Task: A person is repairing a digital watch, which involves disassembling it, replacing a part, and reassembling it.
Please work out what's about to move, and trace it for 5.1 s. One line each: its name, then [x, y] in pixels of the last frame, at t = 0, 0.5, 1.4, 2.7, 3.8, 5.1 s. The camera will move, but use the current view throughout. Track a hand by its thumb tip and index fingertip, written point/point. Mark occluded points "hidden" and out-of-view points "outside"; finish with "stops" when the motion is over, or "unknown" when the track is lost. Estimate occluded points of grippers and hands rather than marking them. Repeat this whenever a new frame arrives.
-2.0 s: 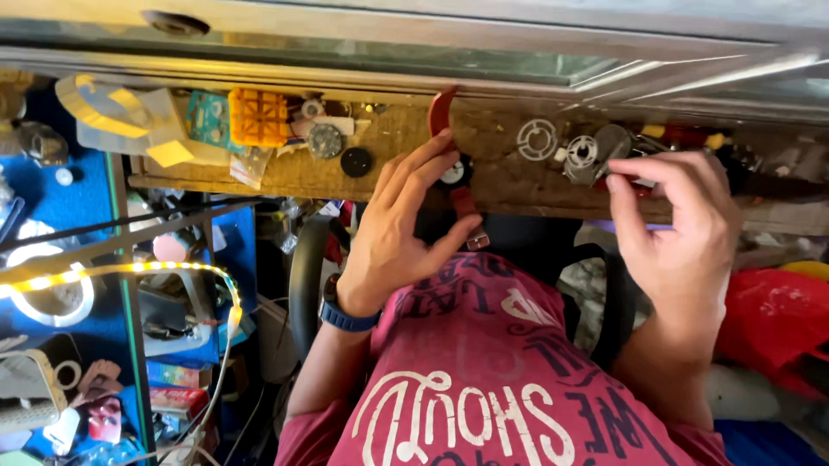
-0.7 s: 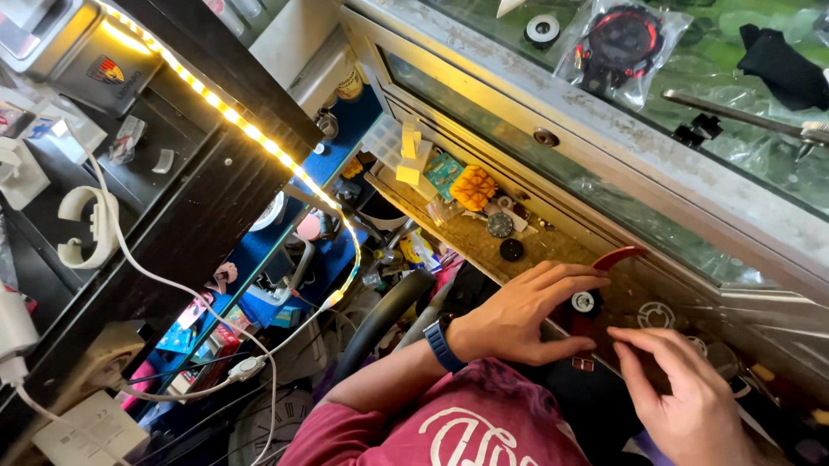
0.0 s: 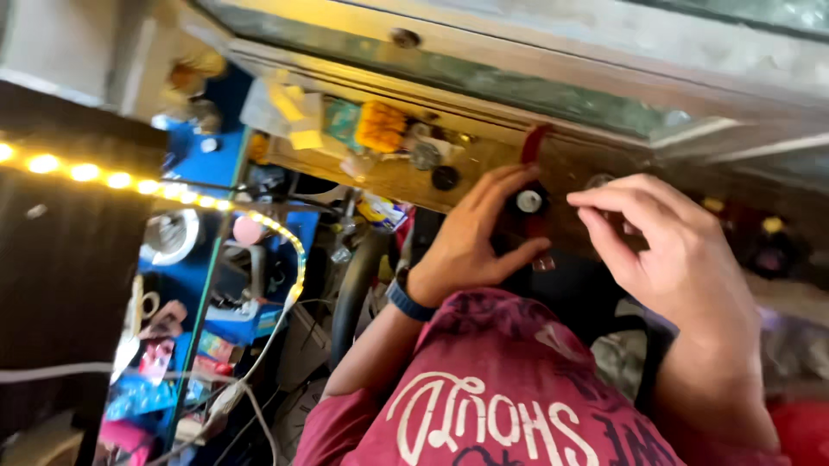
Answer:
black watch with red strap: [530, 201] [555, 198] [563, 217] [547, 216] stops
thin metal spring bar tool: hidden hidden hidden [593, 220] [591, 221] [588, 238]
left hand: [547, 243]/[537, 171] [569, 240]/[556, 199] [579, 261]/[568, 203] [568, 264]/[546, 222] stops
right hand: [587, 210]/[572, 199] [739, 256]/[733, 251] [679, 221]/[678, 216] [584, 221]/[600, 217] [577, 219]/[590, 215] [584, 233]/[593, 236]

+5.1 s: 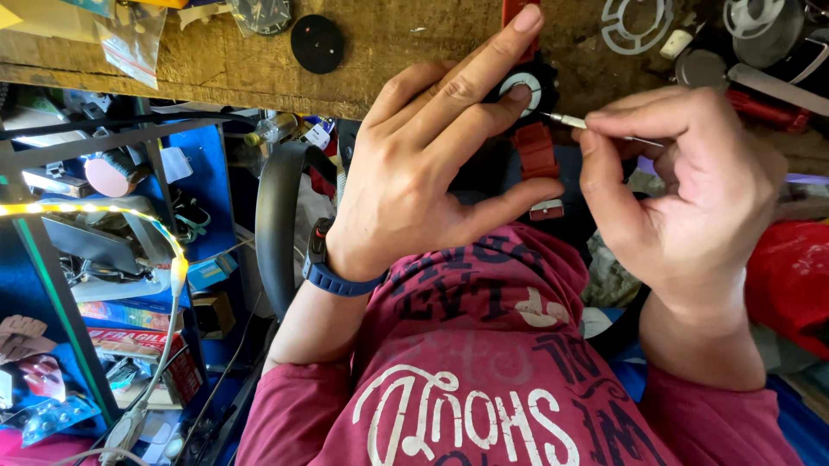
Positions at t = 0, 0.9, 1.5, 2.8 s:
black watch with red strap: [525, 92] [526, 92] [527, 87] [474, 71]
thin metal spring bar tool: [598, 128] [621, 101] [583, 91] [689, 73]
left hand: [567, 182]/[524, 112] [572, 180]/[524, 109] [551, 185]/[539, 92] [441, 98]/[456, 76]
right hand: [591, 118]/[609, 121] [641, 107]/[672, 111] [552, 144]/[547, 105] [661, 75]/[638, 48]

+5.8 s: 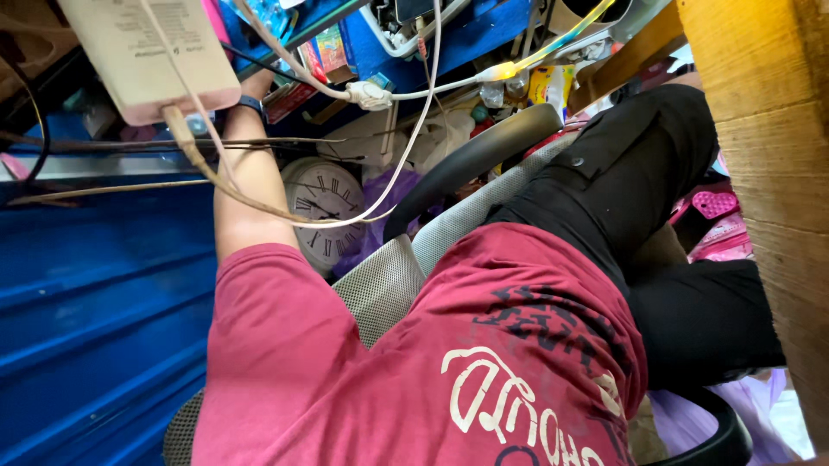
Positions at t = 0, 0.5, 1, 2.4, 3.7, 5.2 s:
small box of watch batteries: hidden hidden [283, 147] outside outside hidden
left hand: [251, 56]/[226, 44] [246, 67]/[245, 73] [294, 156]/[270, 133] outside outside unknown

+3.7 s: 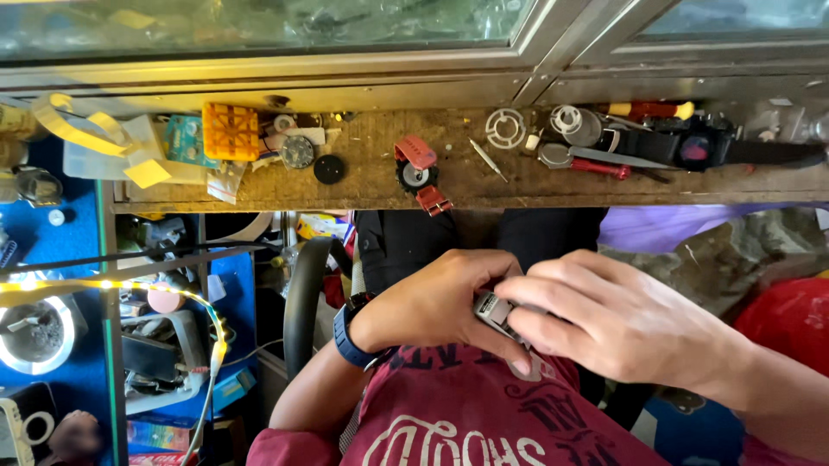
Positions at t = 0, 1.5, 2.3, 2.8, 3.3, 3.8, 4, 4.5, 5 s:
small box of watch batteries: [499, 312] [483, 135] hidden hidden hidden hidden hidden hidden hidden
single button-cell blister pack: hidden [703, 205] [625, 177] [588, 173] [487, 203] [493, 203] [506, 214] [493, 143] [495, 152]
left hand: [527, 370]/[494, 305] [561, 166]/[439, 54] [400, 2]/outside [482, 102]/[450, 34] [478, 222]/[474, 175] [480, 220]/[448, 168] [488, 225]/[496, 195] [470, 147]/[483, 124] [495, 180]/[491, 140]
right hand: [528, 330]/[519, 313] [731, 204]/[716, 169] [633, 193]/[644, 161] [596, 171]/[613, 188] [509, 202]/[512, 207] [512, 199]/[517, 198] [522, 221]/[531, 221] [508, 151]/[514, 151] [508, 162]/[504, 156]

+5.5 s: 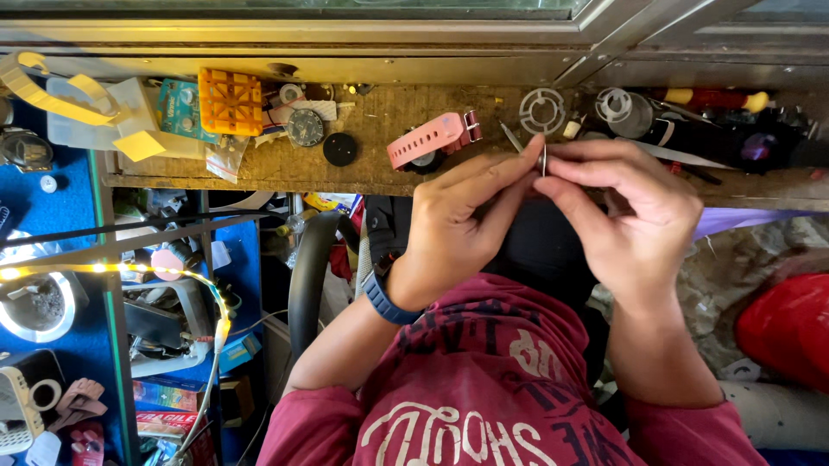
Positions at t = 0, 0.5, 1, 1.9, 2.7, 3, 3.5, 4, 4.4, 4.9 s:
black watch with red strap: [425, 150] [425, 150] [425, 150] [425, 150] [425, 150] [425, 150] [425, 150] [425, 150] [427, 150] [441, 160]
single button-cell blister pack: [544, 158] [549, 178] [547, 184] [544, 189] [576, 145] [590, 139] [276, 143] [282, 154] [285, 162] [285, 162]
left hand: [529, 180]/[540, 148] [543, 200]/[549, 166] [544, 208]/[550, 174] [532, 212]/[535, 185] [571, 180]/[579, 150] [574, 185]/[590, 149] [284, 161]/[261, 140] [306, 144]/[290, 114] [408, 178]/[391, 130] [429, 191]/[414, 175]
right hand: [539, 176]/[554, 166] [557, 197]/[564, 189] [557, 196]/[566, 191] [554, 189]/[580, 195] [585, 162]/[576, 137] [591, 155]/[585, 137] [579, 167]/[588, 158] [508, 180]/[512, 175] [492, 173]/[494, 167] [454, 153]/[454, 159]

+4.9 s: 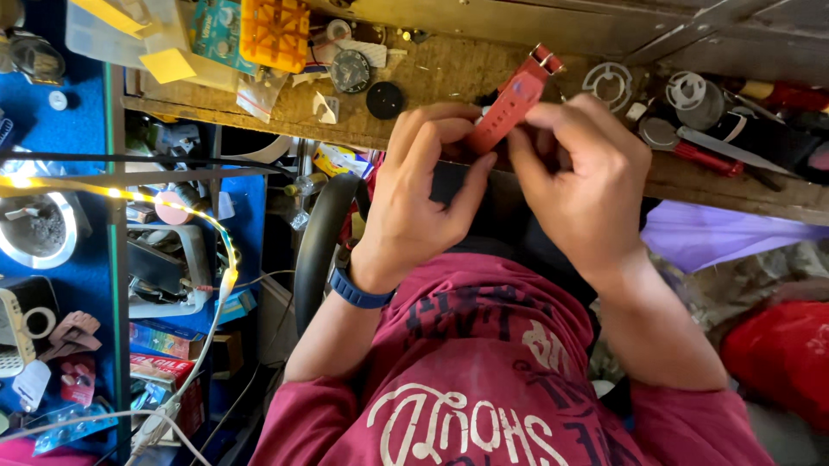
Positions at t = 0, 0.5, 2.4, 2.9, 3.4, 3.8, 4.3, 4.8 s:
left hand: [488, 156]/[475, 135] [481, 150]/[469, 139] [483, 146]/[468, 138] [479, 149]/[472, 140] [483, 146]/[474, 136] stops
right hand: [517, 118]/[517, 125] [498, 114]/[530, 145] [501, 117]/[511, 97] unknown

